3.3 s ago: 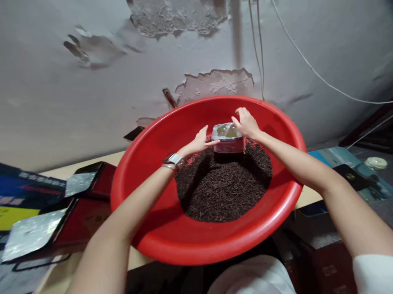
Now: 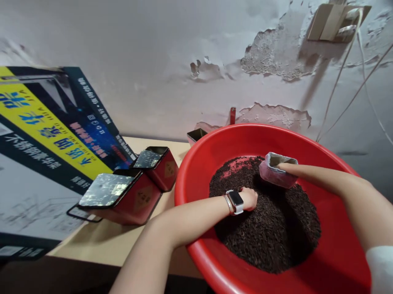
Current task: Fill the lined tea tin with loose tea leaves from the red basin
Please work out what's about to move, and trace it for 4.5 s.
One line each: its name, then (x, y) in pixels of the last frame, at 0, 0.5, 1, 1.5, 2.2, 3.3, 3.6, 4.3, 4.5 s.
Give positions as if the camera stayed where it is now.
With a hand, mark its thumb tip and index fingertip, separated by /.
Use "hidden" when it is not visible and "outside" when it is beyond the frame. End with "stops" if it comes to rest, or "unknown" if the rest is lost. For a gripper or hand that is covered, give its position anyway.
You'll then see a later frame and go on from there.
left hand: (252, 203)/(255, 197) (258, 197)/(255, 192) (255, 190)/(254, 189) (253, 186)/(251, 188) unknown

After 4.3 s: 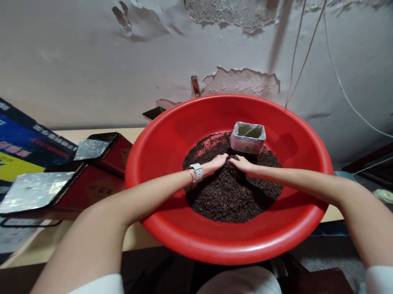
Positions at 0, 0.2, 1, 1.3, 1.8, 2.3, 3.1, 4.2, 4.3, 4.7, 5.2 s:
left hand: (226, 155)/(229, 162) (226, 156)/(224, 162) (233, 168)/(228, 154) (232, 158)/(228, 152) (235, 171)/(235, 166) (235, 189)/(238, 176) (240, 135)/(238, 128) (220, 148)/(220, 146) (219, 146)/(218, 144) (219, 144)/(217, 144) (208, 137)/(209, 137)
right hand: (227, 160)/(226, 161) (224, 160)/(225, 162) (243, 122)/(244, 112) (244, 122)/(246, 115) (251, 117)/(253, 113) (258, 109)/(258, 109) (247, 117)/(243, 120) (227, 188)/(219, 181) (227, 175)/(220, 169) (241, 133)/(240, 123) (200, 211)/(188, 196)

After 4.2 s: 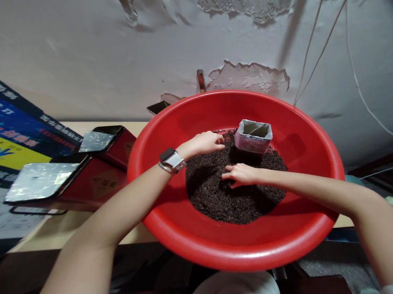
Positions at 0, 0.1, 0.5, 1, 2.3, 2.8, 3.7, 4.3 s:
left hand: (224, 146)/(224, 144) (223, 144)/(222, 142) (223, 142)/(222, 142) (212, 134)/(213, 134) (219, 139)/(218, 138) (221, 139)/(219, 138) (220, 139)/(219, 139) (220, 143)/(220, 143)
right hand: (230, 187)/(222, 179) (230, 174)/(223, 167) (247, 132)/(246, 121) (201, 209)/(190, 193) (236, 163)/(234, 154) (243, 205)/(235, 178) (242, 133)/(243, 123) (210, 172)/(209, 162)

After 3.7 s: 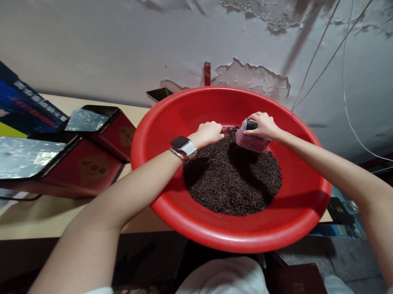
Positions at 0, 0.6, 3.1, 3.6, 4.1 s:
left hand: (224, 135)/(221, 134) (223, 139)/(222, 138) (227, 140)/(225, 139) (225, 144)/(222, 143) unknown
right hand: (245, 132)/(246, 122) (208, 166)/(207, 156) (247, 164)/(253, 163) (238, 173)/(234, 165) (249, 124)/(249, 115)

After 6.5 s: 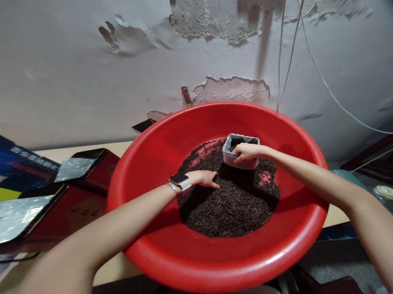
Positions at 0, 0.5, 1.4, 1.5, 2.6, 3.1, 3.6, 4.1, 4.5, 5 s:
right hand: (236, 162)/(239, 160) (235, 167)/(243, 165) (248, 125)/(251, 130) (248, 124)/(251, 130) (244, 125)/(247, 131) (245, 123)/(247, 129) (228, 134)/(230, 141) (227, 221)/(210, 194) (222, 206)/(218, 195) (230, 145)/(232, 138)

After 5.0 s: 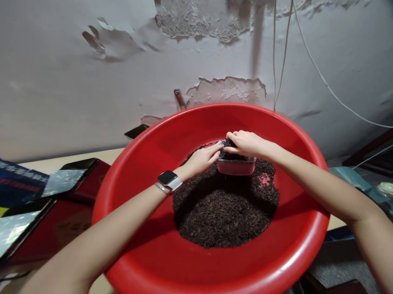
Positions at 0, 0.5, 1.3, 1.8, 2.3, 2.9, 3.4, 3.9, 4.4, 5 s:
right hand: (225, 149)/(227, 141) (212, 227)/(198, 209) (210, 215)/(210, 205) (224, 153)/(226, 146) unknown

